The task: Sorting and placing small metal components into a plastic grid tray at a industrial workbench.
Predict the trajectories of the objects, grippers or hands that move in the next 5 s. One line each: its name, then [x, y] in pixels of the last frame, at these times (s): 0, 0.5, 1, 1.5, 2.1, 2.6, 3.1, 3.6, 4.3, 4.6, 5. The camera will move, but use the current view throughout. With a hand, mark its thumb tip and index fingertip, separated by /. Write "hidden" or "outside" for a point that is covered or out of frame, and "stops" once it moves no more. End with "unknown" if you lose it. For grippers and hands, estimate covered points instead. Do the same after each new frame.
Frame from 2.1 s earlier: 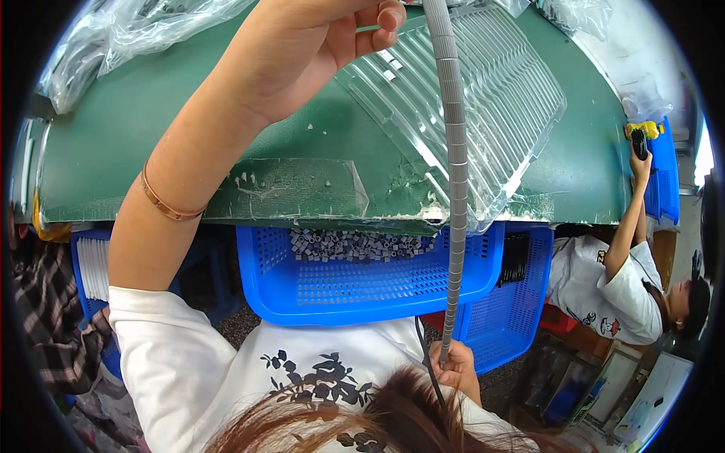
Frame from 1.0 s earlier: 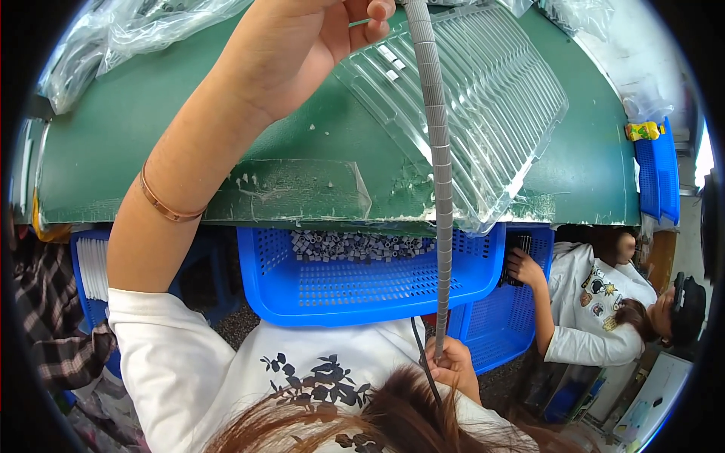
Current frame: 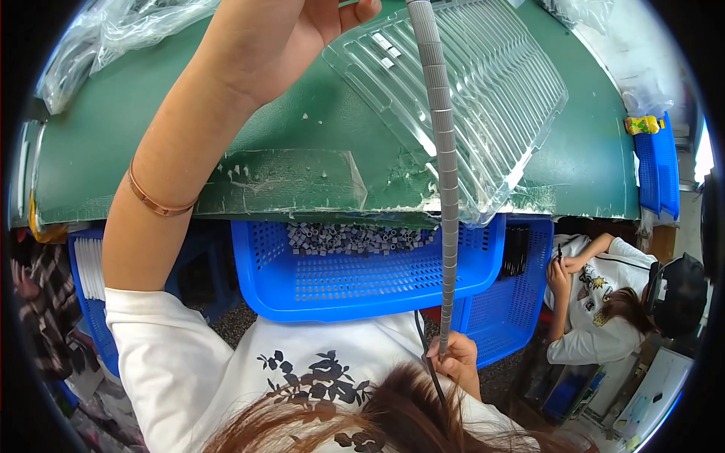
long thin metal rod: [444, 136] [429, 136] [434, 135] [428, 133] [425, 133] [423, 136] [409, 131] [415, 132] [409, 134] [410, 134] [401, 131]
right hand: [440, 359]/[431, 352] [439, 359]/[433, 349] [451, 353]/[437, 350] [446, 362]/[436, 349] [453, 353]/[442, 348] [453, 356]/[437, 350] [445, 355]/[442, 340] [453, 350]/[435, 350] [446, 363]/[427, 354] [444, 362]/[426, 352] [445, 356]/[431, 345]

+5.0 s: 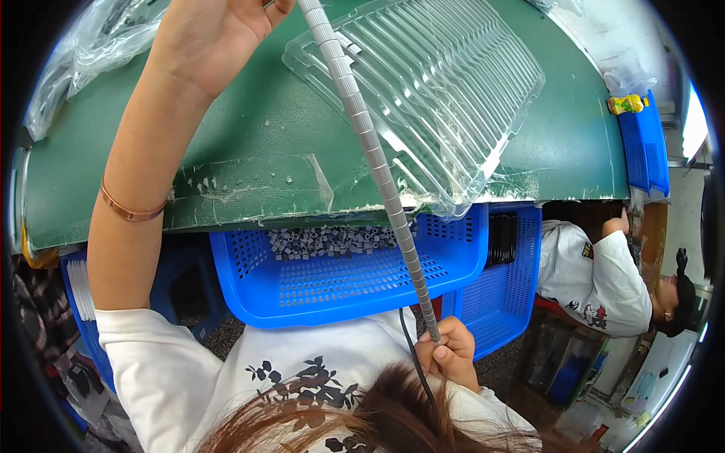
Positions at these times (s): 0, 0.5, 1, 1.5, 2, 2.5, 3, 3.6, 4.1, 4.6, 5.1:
long thin metal rod: [364, 127] [370, 131] [373, 145] [363, 155] [374, 178] [363, 190] [362, 188] [359, 194] [353, 186] [363, 167] [464, 122]
right hand: [435, 351]/[420, 342] [439, 345]/[425, 342] [440, 346]/[427, 344] [427, 344]/[421, 339] [432, 364]/[408, 365] [423, 360]/[420, 344] [431, 363]/[412, 356] [422, 357]/[413, 345] [423, 348]/[415, 339] [413, 343]/[400, 330] [548, 322]/[546, 309]

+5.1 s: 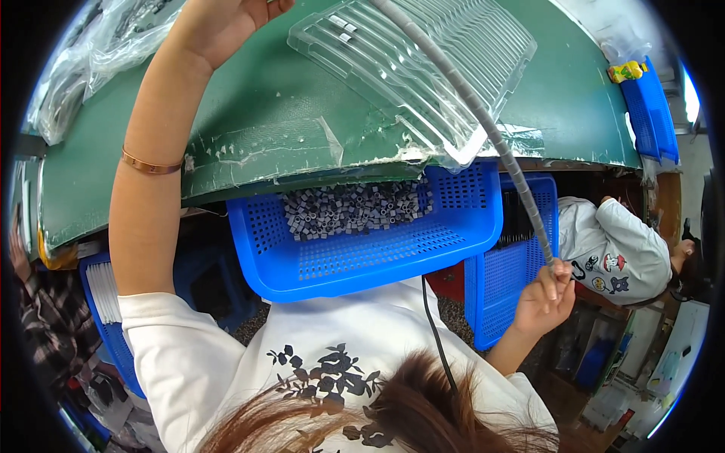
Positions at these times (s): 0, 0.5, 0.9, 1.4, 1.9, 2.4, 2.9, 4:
long thin metal rod: [464, 93] [499, 288] [561, 262] [564, 240] [563, 141] [561, 93] [535, 41] [514, 50]
clear grooved plastic tray: [423, 61] [423, 61] [423, 61] [423, 61] [423, 61] [423, 61] [424, 44] [407, 25]
left hand: outside [331, 278]/[333, 259] [336, 289]/[346, 270] outside outside [464, 239]/[511, 211] [323, 117]/[310, 103] [347, 89]/[342, 67]
right hand: [571, 285]/[567, 271] [658, 337]/[654, 337] [672, 362]/[669, 359] [669, 345]/[667, 342] [651, 290]/[653, 285] [620, 236]/[621, 229] [591, 128]/[583, 120] outside

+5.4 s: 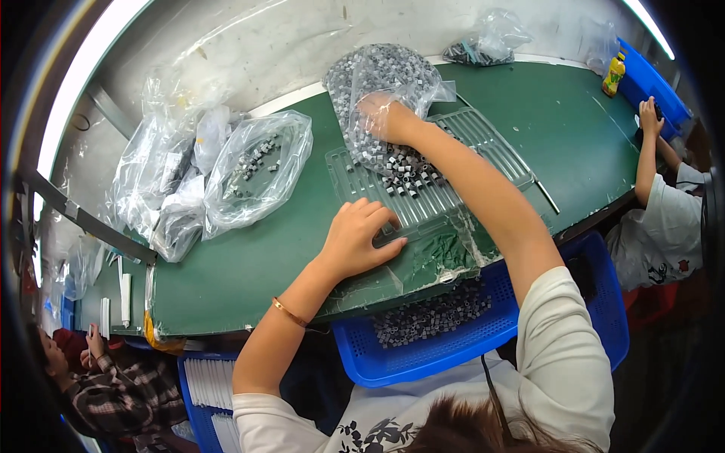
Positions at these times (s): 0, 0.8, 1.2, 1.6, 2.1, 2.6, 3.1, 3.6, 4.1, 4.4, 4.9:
clear grooved plastic tray: [431, 176] [428, 179] [430, 180] [432, 182] [429, 183] [429, 183] [430, 189] [419, 188] [414, 185] stops
pile of small gray metal components: [410, 170] [409, 180] [420, 174] [428, 172] [433, 168] [424, 175] [422, 175] [430, 176] [430, 177] stops
left hand: [396, 241]/[390, 230] [394, 241]/[388, 232] [397, 248]/[393, 239] [398, 249]/[392, 242] [397, 249]/[393, 240] [387, 226]/[390, 215] [348, 154]/[346, 143] [348, 141]/[360, 131] [435, 143]/[430, 120] [448, 159]/[448, 137] [416, 177]/[426, 158]
right hand: [363, 125]/[358, 115] [422, 162]/[414, 151] [437, 176]/[433, 153] [380, 155]/[375, 137] [379, 174]/[372, 170] [447, 165]/[438, 162] [445, 172]/[442, 160] [471, 146]/[468, 142] [477, 136]/[475, 122] [462, 156]/[466, 132] [470, 140]/[464, 123]

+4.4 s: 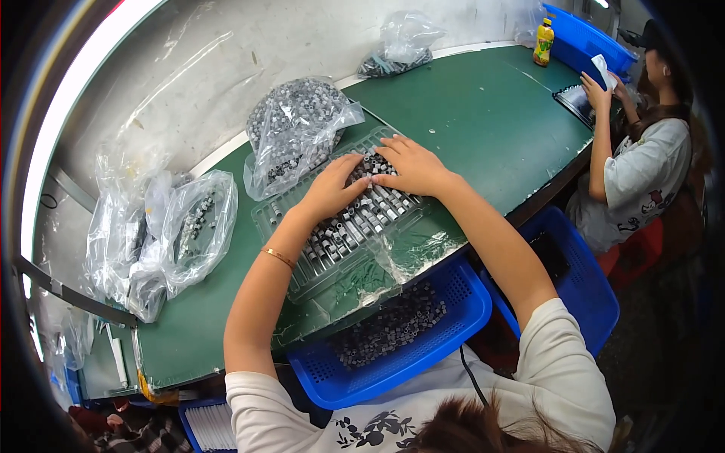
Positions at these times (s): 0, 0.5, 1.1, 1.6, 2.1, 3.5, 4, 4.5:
clear grooved plastic tray: [339, 212] [338, 214] [345, 207] [353, 207] [344, 203] [330, 219] stops
pile of small gray metal components: [358, 204] [355, 203] [365, 199] [372, 201] [347, 193] [346, 201] stops
left hand: [363, 181]/[361, 158] [332, 207]/[339, 187] [372, 160]/[369, 139] [386, 150]/[387, 139] [423, 179]/[419, 158] unknown
right hand: [378, 173]/[381, 147] [388, 154]/[379, 138] [398, 128]/[389, 122] [410, 127]/[398, 126] [408, 135]/[401, 137] [375, 191]/[371, 155] [683, 279]/[693, 247] [695, 251]/[703, 236]

